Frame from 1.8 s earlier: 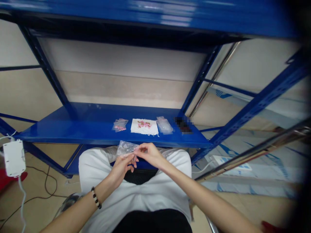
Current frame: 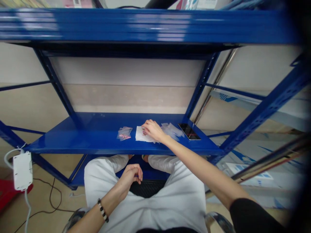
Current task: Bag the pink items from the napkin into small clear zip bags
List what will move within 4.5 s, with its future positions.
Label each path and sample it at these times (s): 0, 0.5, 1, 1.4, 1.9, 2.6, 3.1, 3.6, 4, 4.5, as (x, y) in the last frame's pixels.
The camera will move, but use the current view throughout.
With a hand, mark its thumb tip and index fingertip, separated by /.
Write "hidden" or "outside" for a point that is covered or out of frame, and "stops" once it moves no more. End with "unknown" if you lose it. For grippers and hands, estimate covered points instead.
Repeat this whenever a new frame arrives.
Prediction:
small clear zip bag for pink items: (125, 133) (126, 132) (131, 128) (143, 164) (148, 166) (145, 172) (145, 172) (145, 172) (146, 173) (145, 167)
left hand: (141, 172)/(139, 175) (138, 168)/(139, 169) (130, 153)/(136, 153) (137, 158)/(138, 163) (143, 164)/(141, 166) (148, 170)/(146, 180) (147, 168)/(147, 177) (147, 169)/(147, 180) (144, 175)/(145, 180) (140, 171)/(138, 176)
right hand: (146, 128)/(142, 127) (128, 130)/(128, 127) (131, 128)/(130, 130) (148, 161)/(146, 166) (148, 164)/(148, 167) (144, 168)/(147, 174) (144, 170)/(146, 176) (145, 171)/(147, 179) (149, 175)/(150, 178) (149, 170)/(153, 173)

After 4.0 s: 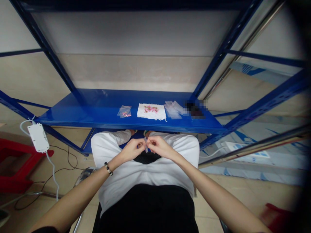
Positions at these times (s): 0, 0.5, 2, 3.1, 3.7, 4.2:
small clear zip bag for pink items: (146, 144) (146, 139) (144, 134) (143, 140) (143, 141) (139, 135)
left hand: (144, 146)/(145, 150) (141, 143)/(139, 147) (139, 134)/(140, 134) (140, 136)/(144, 135) (141, 136)/(145, 135) (135, 131)/(136, 134)
right hand: (148, 146)/(150, 149) (149, 142)/(153, 145) (157, 128)/(154, 124) (150, 138)/(144, 135) (148, 139)/(143, 135) (147, 138)/(143, 141)

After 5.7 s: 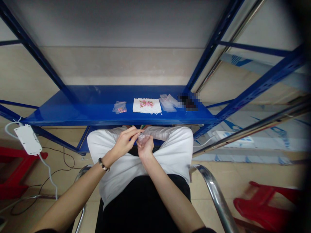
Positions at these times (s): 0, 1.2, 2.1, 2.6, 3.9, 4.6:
left hand: (139, 134)/(145, 131) (135, 134)/(140, 127) (139, 139)/(142, 123) (143, 139)/(141, 143) (142, 137)/(141, 138) (139, 135)/(140, 138)

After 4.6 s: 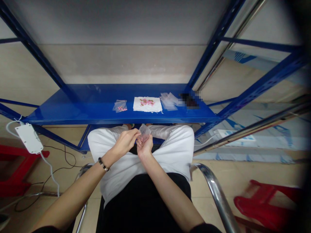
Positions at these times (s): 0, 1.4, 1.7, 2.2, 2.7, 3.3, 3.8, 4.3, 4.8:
small clear zip bag for pink items: (144, 133) (144, 135) (145, 135) (144, 136) (144, 134) (135, 126) stops
handful of small pink items: (141, 141) (142, 143) (142, 143) (141, 143) (142, 141) (145, 117) (148, 100) stops
left hand: (140, 134)/(141, 137) (143, 138)/(141, 145) (144, 139)/(138, 144) (143, 138)/(140, 144) (143, 135)/(140, 142) (136, 125)/(135, 131) stops
right hand: (148, 133)/(145, 136) (148, 134)/(146, 138) (148, 134)/(145, 137) (148, 134)/(145, 137) (147, 134)/(144, 136) (158, 96)/(161, 105) (144, 100)/(146, 100) (148, 99)/(145, 100) (148, 97)/(145, 97)

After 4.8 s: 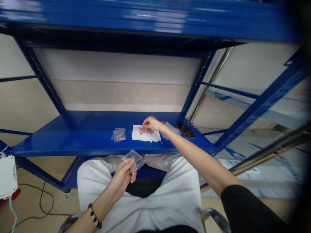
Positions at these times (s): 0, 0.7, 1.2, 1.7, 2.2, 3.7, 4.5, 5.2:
small clear zip bag for pink items: (134, 160) (146, 153) (168, 129) hidden hidden hidden hidden hidden
small clear zip bag with pink items: (119, 134) (119, 134) (119, 134) (119, 134) (116, 134) (141, 182) (146, 173) (144, 174)
left hand: (134, 159)/(133, 166) (140, 167)/(146, 164) (145, 174)/(147, 176) (146, 172)/(146, 171) (138, 162)/(138, 169) (147, 177)/(147, 177) (140, 166)/(139, 174) (148, 176)/(145, 177)
right hand: (146, 126)/(143, 126) (152, 150)/(152, 152) (171, 124)/(169, 126) (158, 129)/(152, 125) (117, 137)/(116, 133) (146, 164)/(144, 164) (144, 173)/(144, 166) (143, 173)/(144, 171)

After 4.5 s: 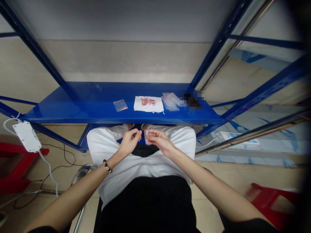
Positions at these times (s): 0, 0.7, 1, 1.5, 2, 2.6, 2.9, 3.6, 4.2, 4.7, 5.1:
small clear zip bag with pink items: (147, 137) (145, 137) (145, 139) (145, 137) (146, 139) (144, 139) (144, 137) (146, 135) (145, 131) (146, 128) (145, 125)
left hand: (142, 131)/(141, 138) (149, 138)/(146, 140) (148, 138)/(148, 142) (147, 137)/(145, 140) (147, 137)/(146, 139) (141, 139)/(143, 141) (142, 140)/(142, 142) (142, 139)/(142, 142) (135, 127)/(136, 126) (140, 129)/(139, 130) (137, 126)/(136, 125)
right hand: (146, 136)/(146, 131) (145, 136)/(146, 135) (144, 136)/(145, 137) (144, 134)/(145, 136) (145, 135)/(145, 137) (146, 138)/(145, 139) (147, 139)/(145, 140) (147, 138)/(145, 130) (146, 132)/(146, 124) (147, 130)/(152, 117) (149, 132)/(152, 116)

